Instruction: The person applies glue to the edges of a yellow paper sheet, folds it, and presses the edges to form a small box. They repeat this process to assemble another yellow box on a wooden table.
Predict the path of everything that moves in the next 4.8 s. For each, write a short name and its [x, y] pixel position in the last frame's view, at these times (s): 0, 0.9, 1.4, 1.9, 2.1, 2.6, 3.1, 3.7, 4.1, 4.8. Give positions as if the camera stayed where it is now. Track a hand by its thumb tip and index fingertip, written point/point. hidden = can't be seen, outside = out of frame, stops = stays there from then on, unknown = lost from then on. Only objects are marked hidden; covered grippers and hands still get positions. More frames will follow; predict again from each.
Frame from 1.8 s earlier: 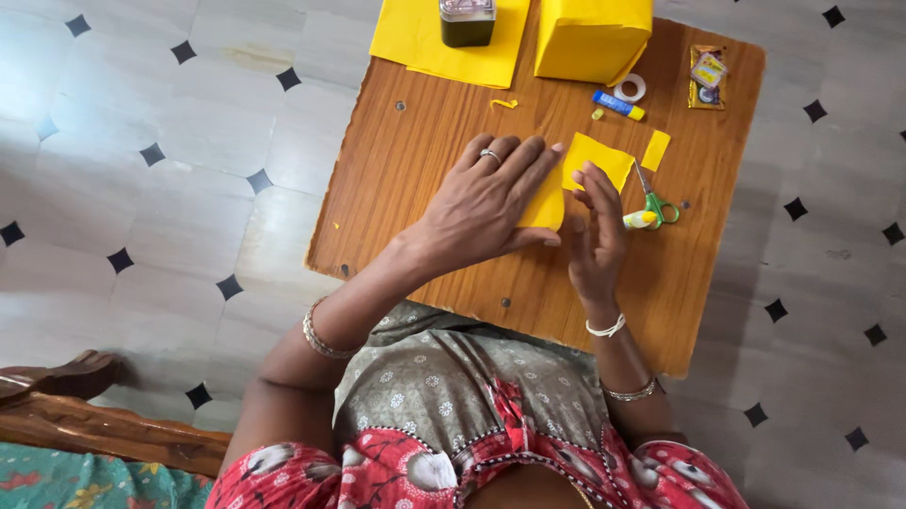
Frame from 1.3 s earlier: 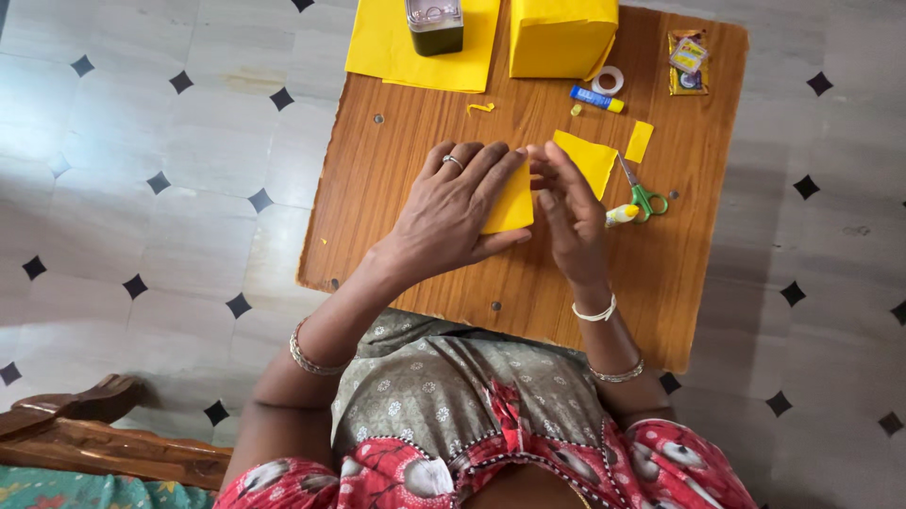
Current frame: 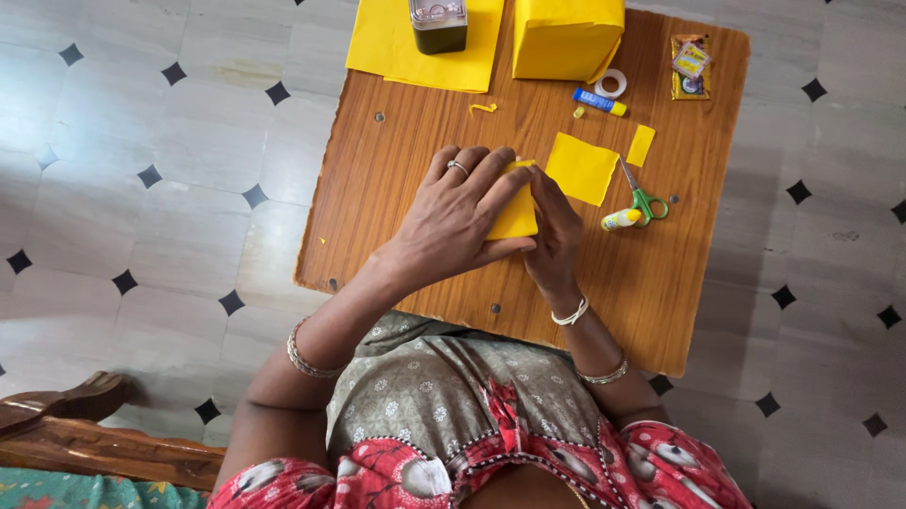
tall narrow box wrapped in yellow paper: [501, 206] [496, 206] [492, 207] [484, 202] [446, 192] [413, 174] [411, 175] [406, 178] [410, 180] [414, 177]
left hand: [536, 245]/[520, 165] [528, 246]/[526, 184] [529, 252]/[522, 191] [502, 241]/[505, 190] [477, 226]/[465, 178] [444, 201]/[429, 157] [461, 207]/[428, 156] [453, 200]/[416, 123] [454, 205]/[426, 136] [453, 208]/[437, 169]
right hand: [519, 235]/[534, 172] [517, 237]/[522, 197] [515, 241]/[521, 203] [494, 234]/[506, 191] [469, 218]/[478, 173] [447, 198]/[447, 163] [444, 203]/[435, 179] [457, 177]/[443, 160] [460, 190]/[446, 175] [445, 157]/[432, 127]

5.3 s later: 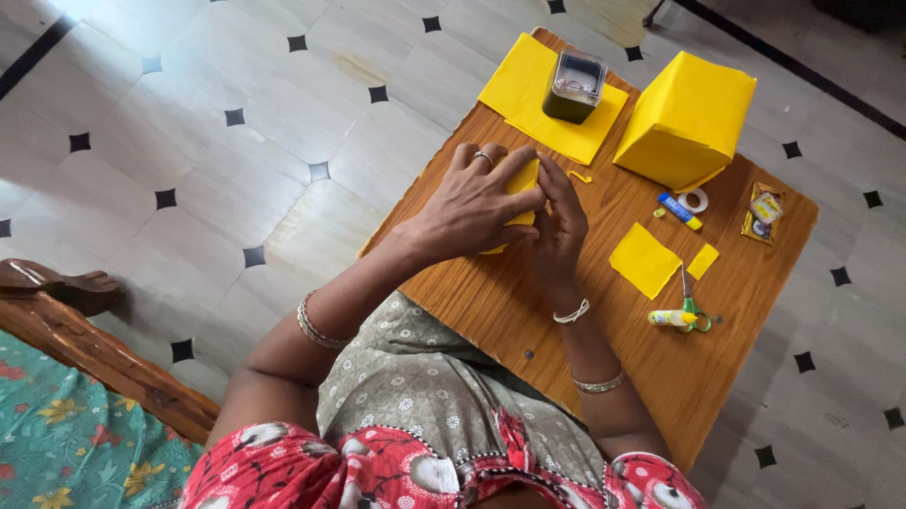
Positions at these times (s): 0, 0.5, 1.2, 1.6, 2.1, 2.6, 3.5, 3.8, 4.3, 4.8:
left hand: [532, 238]/[533, 205] [533, 236]/[537, 199] [534, 233]/[540, 199] [546, 243]/[536, 208] [538, 225]/[540, 174] [539, 241]/[529, 152] [527, 208]/[524, 174] [502, 196]/[519, 185] [501, 227]/[509, 183] [508, 239]/[511, 177]
right hand: [539, 197]/[539, 169] [560, 182]/[561, 152] [545, 172]/[534, 153] [552, 170]/[536, 163] [557, 180]/[562, 153] [537, 221]/[548, 161] [511, 224]/[524, 202] [522, 229]/[530, 205] [517, 238]/[537, 217] [521, 241]/[527, 204]

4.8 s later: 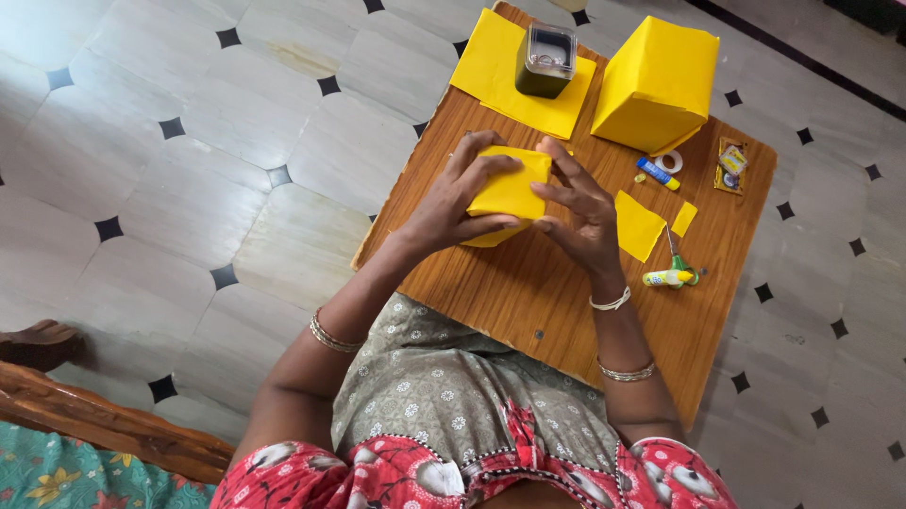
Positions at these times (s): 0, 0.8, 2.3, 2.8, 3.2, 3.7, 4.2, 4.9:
tall narrow box wrapped in yellow paper: [508, 192] [513, 192] [518, 203] [540, 179] [548, 176] [537, 188] [522, 185] [529, 179]
left hand: [516, 226]/[513, 162] [473, 213]/[492, 156] [522, 193]/[505, 121] [447, 204]/[470, 186] [431, 213]/[456, 181] [558, 266]/[492, 173] [521, 194]/[505, 157] [548, 152]/[554, 121]
right hand: [533, 227]/[534, 188] [526, 226]/[532, 185] [565, 173]/[573, 149] [616, 133]/[610, 119] [629, 145]/[615, 131] [566, 197]/[570, 170] [556, 208]/[532, 196] [516, 240]/[489, 247]

